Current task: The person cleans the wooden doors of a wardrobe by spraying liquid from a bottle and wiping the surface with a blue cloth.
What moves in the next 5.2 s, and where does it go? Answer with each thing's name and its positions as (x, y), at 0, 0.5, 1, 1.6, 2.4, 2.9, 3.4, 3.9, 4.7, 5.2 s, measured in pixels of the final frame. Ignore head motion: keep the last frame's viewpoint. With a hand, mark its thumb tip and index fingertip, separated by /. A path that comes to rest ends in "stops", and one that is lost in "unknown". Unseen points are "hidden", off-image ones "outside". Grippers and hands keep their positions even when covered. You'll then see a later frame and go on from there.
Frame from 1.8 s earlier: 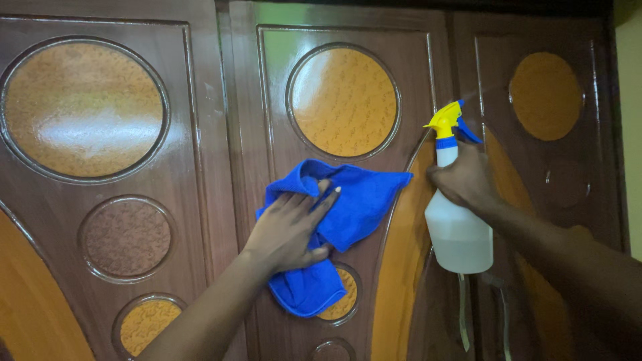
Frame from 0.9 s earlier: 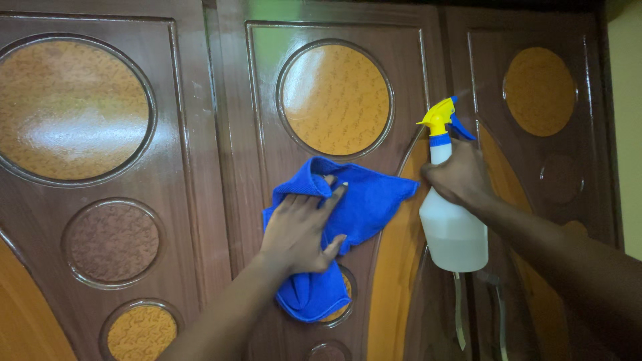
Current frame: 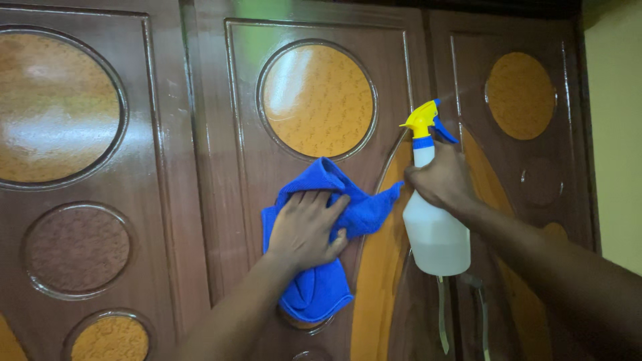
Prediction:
blue cloth: (321, 229) (341, 225) (354, 208) (369, 176) (375, 180) (370, 211) (327, 252) (304, 308) (263, 255) (268, 237)
spray bottle with yellow nozzle: (433, 201) (434, 197) (432, 200) (433, 201) (435, 200) (437, 200) (417, 212) (413, 207) stops
left hand: (343, 235)/(345, 196) (371, 223)/(372, 185) (382, 210)/(382, 160) (404, 176)/(402, 127) (408, 177)/(403, 136) (399, 202)/(386, 155) (356, 263)/(348, 215) (332, 314)/(335, 265) (279, 272)/(288, 210) (285, 245)/(280, 186)
right hand: (411, 168)/(419, 152) (411, 165)/(418, 152) (409, 160)/(418, 145) (410, 154)/(416, 133) (415, 145)/(429, 125) (412, 147)/(430, 130) (400, 172)/(421, 133) (397, 174)/(416, 137) (394, 175)/(402, 158) (392, 180)/(400, 162)

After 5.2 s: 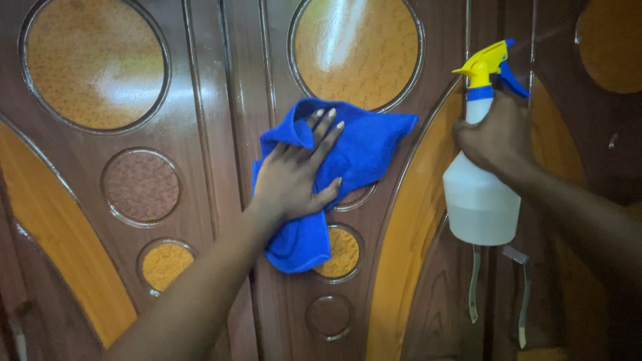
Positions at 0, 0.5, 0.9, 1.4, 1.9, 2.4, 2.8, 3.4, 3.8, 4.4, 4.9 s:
blue cloth: (323, 172) (325, 194) (330, 222) (346, 275) (354, 283) (354, 294) (334, 296) (309, 276) (333, 272) (356, 247) (347, 115)
spray bottle with yellow nozzle: (481, 158) (475, 159) (485, 163) (504, 160) (500, 164) (501, 160) (505, 164) (507, 171) (505, 171) (510, 164) (516, 161)
left hand: (340, 182)/(338, 122) (349, 201)/(335, 148) (346, 231)/(323, 180) (356, 288)/(339, 240) (373, 284)/(355, 240) (365, 303)/(370, 281) (334, 323)/(348, 299) (325, 285)/(323, 257) (355, 270)/(340, 240) (371, 246)/(365, 195) (375, 116)/(345, 41)
right hand: (463, 121)/(477, 100) (455, 121)/(471, 94) (463, 128)/(485, 90) (478, 127)/(496, 103) (475, 129)/(493, 94) (477, 125)/(503, 86) (481, 127)/(501, 86) (481, 129)/(506, 85) (483, 129)/(504, 93) (487, 121)/(514, 86) (492, 113)/(518, 70)

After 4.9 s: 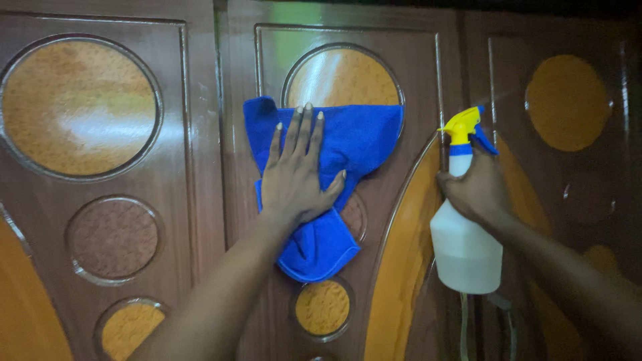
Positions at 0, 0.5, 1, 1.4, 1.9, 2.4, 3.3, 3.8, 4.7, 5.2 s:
blue cloth: (319, 172) (337, 125) (358, 106) (394, 123) (406, 158) (404, 184) (303, 111) (290, 128) (284, 142) (283, 151)
spray bottle with yellow nozzle: (464, 213) (470, 209) (466, 209) (461, 208) (460, 204) (466, 206) (453, 212) (437, 215) (433, 210) (469, 260)
left hand: (344, 173)/(317, 111) (361, 139)/(361, 71) (385, 108)/(373, 51) (423, 121)/(409, 64) (443, 156)/(437, 123) (439, 177)/(443, 141) (300, 125)/(301, 95) (295, 157)/(284, 116) (288, 171)/(280, 131) (287, 178)/(277, 139)
right hand: (441, 172)/(458, 138) (449, 165)/(466, 131) (446, 165)/(454, 139) (442, 163)/(459, 131) (441, 160)/(452, 144) (451, 166)/(461, 141) (433, 172)/(458, 129) (421, 179)/(440, 137) (415, 177)/(435, 136) (437, 215)/(443, 189)

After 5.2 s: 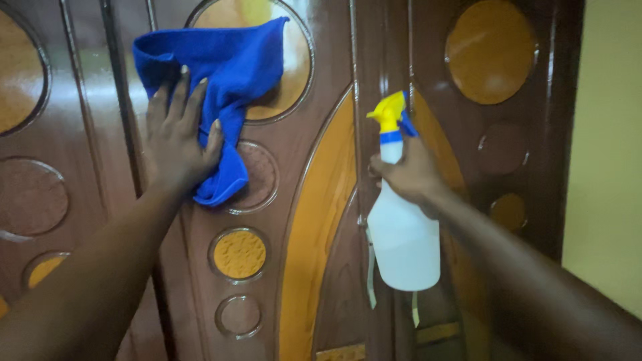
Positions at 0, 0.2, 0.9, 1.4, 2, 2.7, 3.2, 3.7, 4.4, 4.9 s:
blue cloth: (211, 95) (210, 99) (206, 105) (199, 125) (333, 252) (356, 260) (379, 230) (306, 280) outside (334, 358)
spray bottle with yellow nozzle: (400, 203) (406, 214) (402, 277) (397, 298) (400, 324) (393, 335) (371, 338) outside outside outside
left hand: (218, 126)/(202, 81) (217, 129)/(201, 85) (214, 133)/(200, 91) (216, 155)/(194, 112) (339, 280)/(324, 240) (352, 287)/(351, 269) (347, 271)/(358, 248) outside/(304, 320) outside/(325, 337) outside
right hand: (373, 161)/(382, 136) (375, 177)/(385, 152) (364, 233)/(374, 215) (361, 258)/(366, 247) (363, 276)/(364, 270) (369, 277)/(374, 256) (345, 274)/(356, 250) outside/(307, 350) outside outside/(368, 360)

